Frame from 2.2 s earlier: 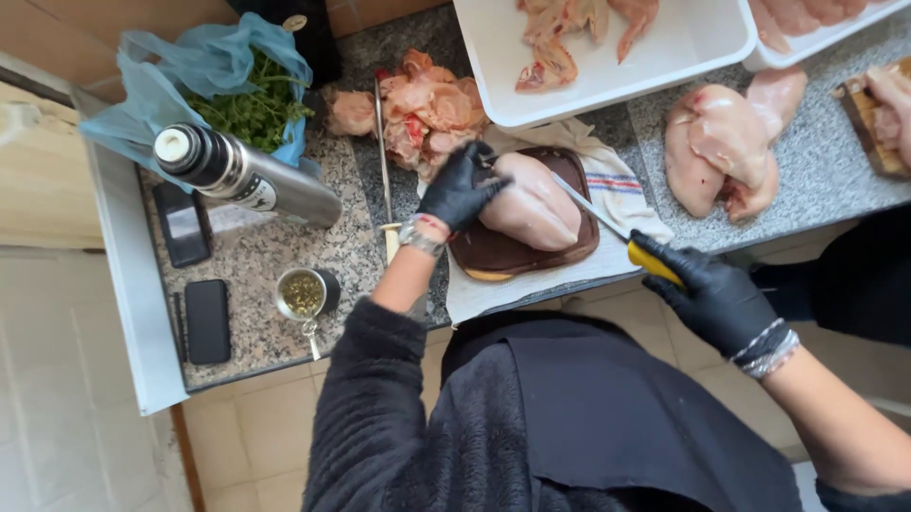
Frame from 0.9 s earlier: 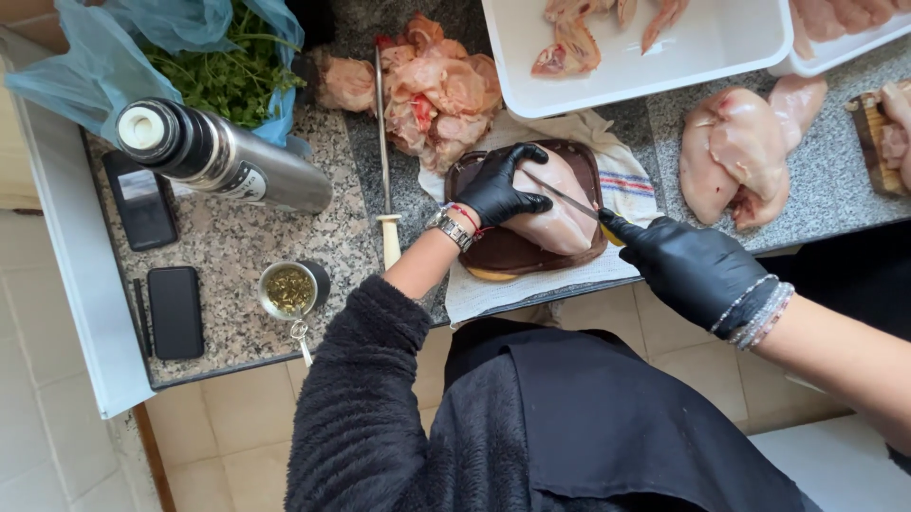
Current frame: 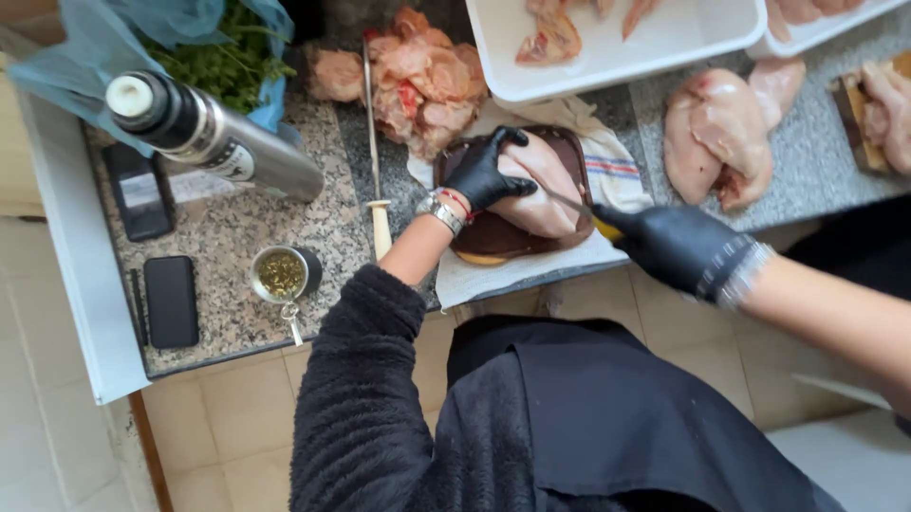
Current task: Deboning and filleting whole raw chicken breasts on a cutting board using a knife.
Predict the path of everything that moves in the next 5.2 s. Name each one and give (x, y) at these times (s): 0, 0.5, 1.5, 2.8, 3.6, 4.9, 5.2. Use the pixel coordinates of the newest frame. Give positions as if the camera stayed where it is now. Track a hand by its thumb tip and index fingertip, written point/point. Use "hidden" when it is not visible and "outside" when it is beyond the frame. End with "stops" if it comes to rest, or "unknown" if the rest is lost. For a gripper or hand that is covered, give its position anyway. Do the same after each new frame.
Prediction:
yellow-handled knife: (589, 212) (626, 262) (609, 231) (564, 210) (589, 273) (625, 197) (648, 216)
bone-in whole chicken breast: (538, 186) (533, 185) (521, 184) (522, 154) (528, 159) (542, 159) (538, 171)
left hand: (532, 190)/(522, 142) (528, 189)/(513, 143) (543, 224)/(489, 176) (528, 209)/(489, 145) (523, 215)/(509, 169) (537, 222)/(554, 195) (544, 234)/(550, 202)
right hand: (624, 243)/(593, 205) (650, 301)/(631, 261) (652, 278)/(609, 225) (589, 245)/(571, 214) (603, 315)/(598, 273) (646, 216)/(627, 193) (681, 240)/(667, 220)

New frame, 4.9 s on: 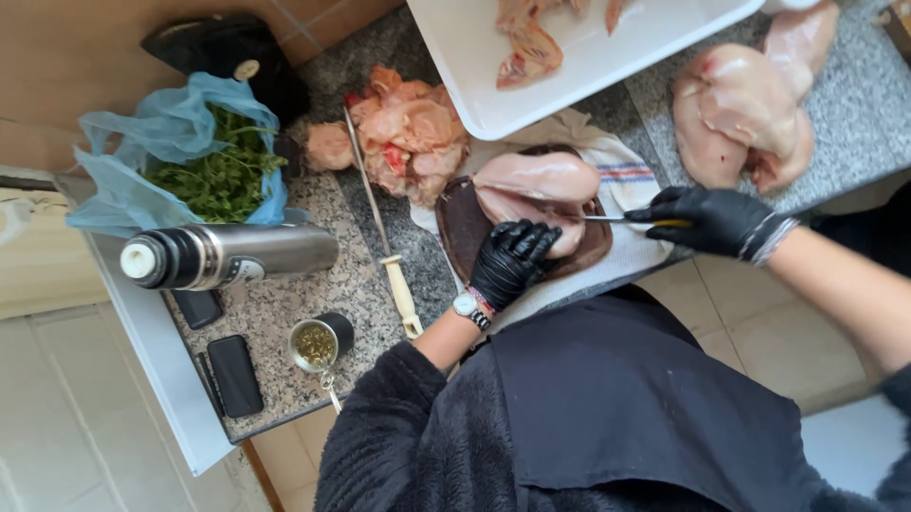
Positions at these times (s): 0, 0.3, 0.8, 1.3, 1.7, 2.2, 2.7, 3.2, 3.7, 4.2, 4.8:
yellow-handled knife: (629, 220) (657, 239) (599, 234) (586, 208) (610, 211) (594, 218) (603, 214) (611, 235) (661, 288) (586, 227) (610, 234)
bone-in whole chicken breast: (537, 192) (534, 206) (539, 197) (541, 191) (538, 191) (537, 190) (538, 191) (535, 191) (551, 198) (552, 186) (559, 180)
left hand: (543, 255)/(554, 228) (552, 268)/(550, 236) (556, 253)/(564, 229) (552, 256)/(565, 237) (551, 258)/(563, 236) (546, 258)/(561, 236) (547, 259)/(563, 236) (554, 264)/(560, 236) (532, 276)/(541, 262) (540, 210)/(489, 160) (526, 214)/(486, 160)
right hand: (656, 237)/(630, 218) (698, 261)/(678, 243) (637, 249)/(601, 233) (614, 232)/(591, 207) (646, 232)/(610, 211) (622, 242)/(594, 217) (645, 227)/(597, 215) (631, 260)/(608, 234) (678, 330)/(663, 293) (603, 253)/(588, 225) (633, 259)/(613, 233)

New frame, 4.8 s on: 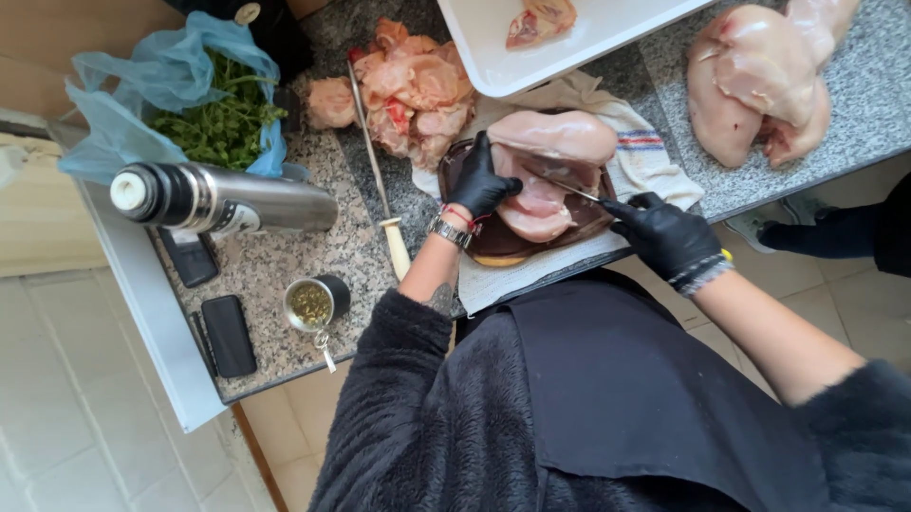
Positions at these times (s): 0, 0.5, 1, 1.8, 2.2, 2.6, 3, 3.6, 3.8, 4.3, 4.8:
yellow-handled knife: (599, 201) (571, 186) (574, 185) (559, 170) (585, 196) (545, 173) (536, 171) (544, 177) (536, 157) (550, 171) (609, 197)
bone-in whole chicken breast: (552, 152) (551, 147) (554, 145) (554, 144) (559, 146) (559, 140) (559, 131) (559, 134) (556, 129) (558, 123) (581, 107)
left hand: (518, 185)/(481, 131) (517, 164)/(509, 127) (515, 162)/(510, 130) (510, 163)/(508, 132) (507, 170)/(505, 146) (506, 167)/(492, 145) (512, 173)/(492, 158) (505, 186)/(485, 167) (509, 175)/(486, 148) (509, 165)/(482, 135) (500, 180)/(471, 150)
right hand: (621, 226)/(602, 199) (587, 215)/(574, 185) (594, 207)/(576, 180) (578, 202)/(565, 172) (603, 228)/(585, 197) (572, 198)/(544, 179) (555, 198)/(538, 170) (566, 202)/(545, 175) (565, 180)/(537, 158) (570, 200)/(549, 169) (629, 229)/(605, 200)

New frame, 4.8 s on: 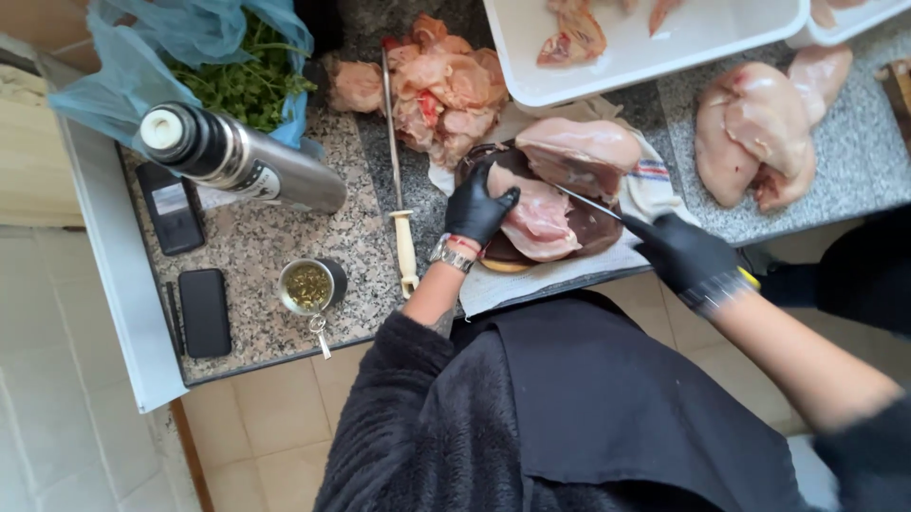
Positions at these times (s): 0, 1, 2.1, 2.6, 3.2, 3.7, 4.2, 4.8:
yellow-handled knife: (623, 219) (711, 214) (563, 239) (654, 257) (696, 230) (739, 240) (736, 230) (714, 239)
boneless chicken breast fillet: (534, 216) (557, 190) (557, 190) (557, 190) (557, 190) (557, 190) (571, 192) (546, 169)
left hand: (516, 191)/(490, 158) (472, 188)/(483, 184) (522, 266)/(521, 229) (513, 271)/(511, 232) (600, 242)/(609, 234) (482, 124)/(509, 88) (581, 224)/(550, 197) (526, 165)/(509, 146)
right hand: (639, 251)/(619, 221) (697, 250)/(715, 218) (607, 255)/(564, 235) (691, 271)/(647, 252) (713, 268)/(702, 230) (742, 267)/(742, 230) (740, 255)/(746, 221) (717, 265)/(712, 230)

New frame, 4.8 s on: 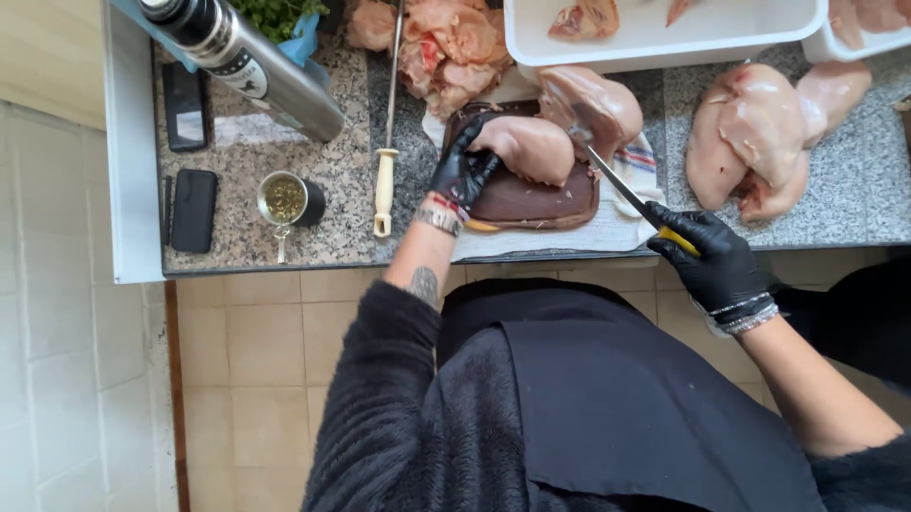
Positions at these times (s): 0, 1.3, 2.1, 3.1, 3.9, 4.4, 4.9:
yellow-handled knife: (652, 219) (607, 216) (601, 219) (566, 202) (619, 242) (642, 226) (659, 238)
left hand: (502, 134)/(492, 116) (514, 210)/(502, 202) (518, 182)/(497, 167) (507, 192)/(487, 194) (567, 195)/(555, 169) (488, 39)/outside (550, 154)/(545, 119)
right hand: (652, 246)/(650, 209) (620, 247)/(605, 213) (612, 247)/(604, 211) (591, 221)/(559, 201) (631, 259)/(620, 235) (646, 251)/(648, 220) (658, 258)/(665, 225)

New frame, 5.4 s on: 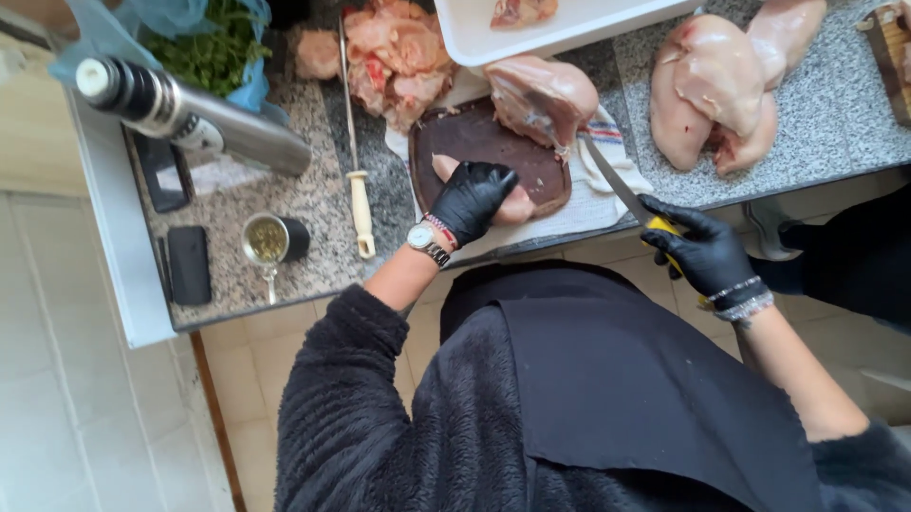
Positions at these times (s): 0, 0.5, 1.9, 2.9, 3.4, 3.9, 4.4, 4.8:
yellow-handled knife: (645, 216) (689, 187) (491, 225) (570, 238) (661, 214) (792, 206) (661, 198) (607, 194)
bone-in whole chicken breast: (542, 98) (542, 98) (542, 98) (542, 98) (542, 98) (542, 98) (496, 169) (507, 147)
boneless chicken breast fillet: (488, 192) (507, 159) (497, 166) (497, 166) (528, 159) (750, 58) (723, 106) (723, 106)
left hand: (502, 201)/(512, 181) (521, 176)/(487, 151) (459, 192)/(451, 193) (446, 125)/(445, 116) (514, 185)/(522, 139) (669, 76)/(702, 36) (513, 166)/(481, 118) (503, 176)/(486, 112)
right hand: (649, 239)/(647, 205) (690, 209)/(694, 169) (505, 267)/(491, 222) (574, 271)/(578, 232) (651, 243)/(663, 192) (770, 241)/(808, 192) (658, 231)/(665, 183) (604, 228)/(607, 182)

